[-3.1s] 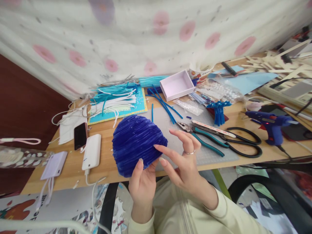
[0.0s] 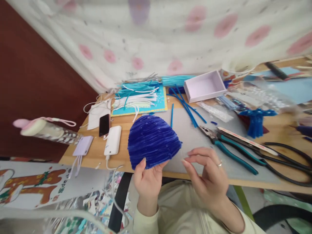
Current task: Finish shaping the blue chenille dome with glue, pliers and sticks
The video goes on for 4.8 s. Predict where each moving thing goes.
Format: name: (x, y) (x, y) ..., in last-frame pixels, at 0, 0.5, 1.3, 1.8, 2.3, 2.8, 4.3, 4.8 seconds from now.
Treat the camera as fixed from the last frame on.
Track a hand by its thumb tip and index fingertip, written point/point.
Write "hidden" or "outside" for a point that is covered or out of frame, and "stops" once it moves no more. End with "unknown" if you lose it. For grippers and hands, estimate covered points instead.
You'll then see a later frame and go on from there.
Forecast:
dark blue chenille dome: (153, 142) (151, 143) (151, 142) (158, 142) (168, 149) (167, 148) (168, 133) (168, 132)
left hand: (144, 156)/(140, 143) (143, 159)/(142, 143) (142, 162)/(139, 144) (144, 165)/(146, 151) (156, 165)/(163, 154) (154, 161)/(158, 143) (165, 207)/(166, 161) (179, 171)/(184, 170)
right hand: (185, 160)/(186, 163) (173, 165)/(167, 152) (185, 166)/(193, 176) (200, 165)/(202, 156) (200, 163)/(195, 154) (199, 162)/(191, 153) (194, 137)/(188, 129) (192, 134)/(188, 126)

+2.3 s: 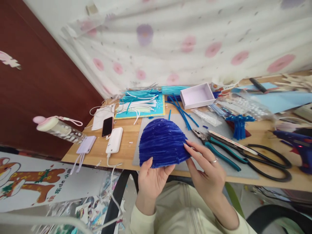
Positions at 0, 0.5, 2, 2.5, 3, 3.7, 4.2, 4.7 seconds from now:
dark blue chenille dome: (163, 143) (162, 143) (164, 131) (164, 131) (165, 130) (166, 129) (169, 132) (183, 164)
left hand: (153, 156)/(159, 147) (151, 154)/(155, 139) (156, 168)/(158, 141) (168, 150)/(171, 149) (167, 154)/(162, 161) (161, 137)/(158, 138) (91, 143)/(89, 149) (119, 141)/(113, 152)
right hand: (189, 155)/(183, 145) (189, 155)/(181, 145) (185, 135)/(181, 128) (184, 133)/(180, 125) (182, 131)/(179, 120) (184, 132)/(180, 122) (186, 127)/(184, 122) (200, 146)/(193, 147)

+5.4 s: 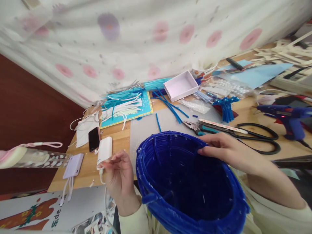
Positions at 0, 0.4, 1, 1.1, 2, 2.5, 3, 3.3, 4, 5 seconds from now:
dark blue chenille dome: (190, 183) (192, 184) (191, 181) (190, 181) (184, 174) (171, 142) (174, 124) stops
left hand: (101, 165)/(101, 167) (108, 166)/(101, 159) (105, 164)/(105, 161) (106, 164)/(105, 160) (113, 157)/(111, 153) unknown
right hand: (194, 151)/(198, 158) (194, 151)/(201, 159) (194, 151)/(192, 156) (194, 151)/(191, 154) (197, 151)/(195, 155) (194, 134)/(188, 119) (192, 134)/(192, 114) (194, 133)/(194, 114) (192, 135)/(192, 115) (190, 135)/(193, 116)

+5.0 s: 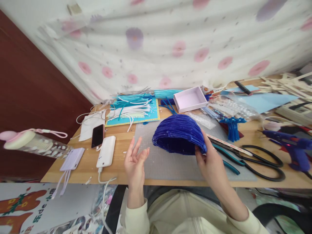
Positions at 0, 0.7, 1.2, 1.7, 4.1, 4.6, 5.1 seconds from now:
dark blue chenille dome: (179, 135) (185, 135) (264, 119) outside (191, 141) (185, 143) (188, 136)
left hand: (146, 149)/(133, 137) (188, 154)/(190, 155) (191, 159)/(187, 167) (154, 144)/(150, 141) (169, 151)/(175, 147) (174, 153)/(176, 153) (162, 145)/(179, 148)
right hand: (196, 148)/(200, 130) (194, 148)/(198, 137) (241, 138)/(251, 137) outside (218, 145)/(229, 128) (225, 151)/(213, 151) (199, 159)/(194, 159)

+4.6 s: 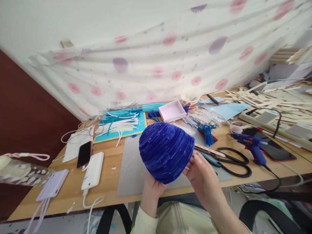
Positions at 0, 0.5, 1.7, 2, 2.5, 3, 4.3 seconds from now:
dark blue chenille dome: (166, 151) (167, 145) (166, 152) (155, 152) (144, 152) (143, 152) (146, 151)
left hand: (160, 163)/(161, 162) (147, 156)/(163, 157) (177, 174)/(134, 149) (159, 169)/(126, 147) (148, 173)/(131, 142) (147, 172)/(140, 147) (135, 159)/(142, 147)
right hand: (191, 155)/(186, 156) (174, 164)/(172, 165) unknown

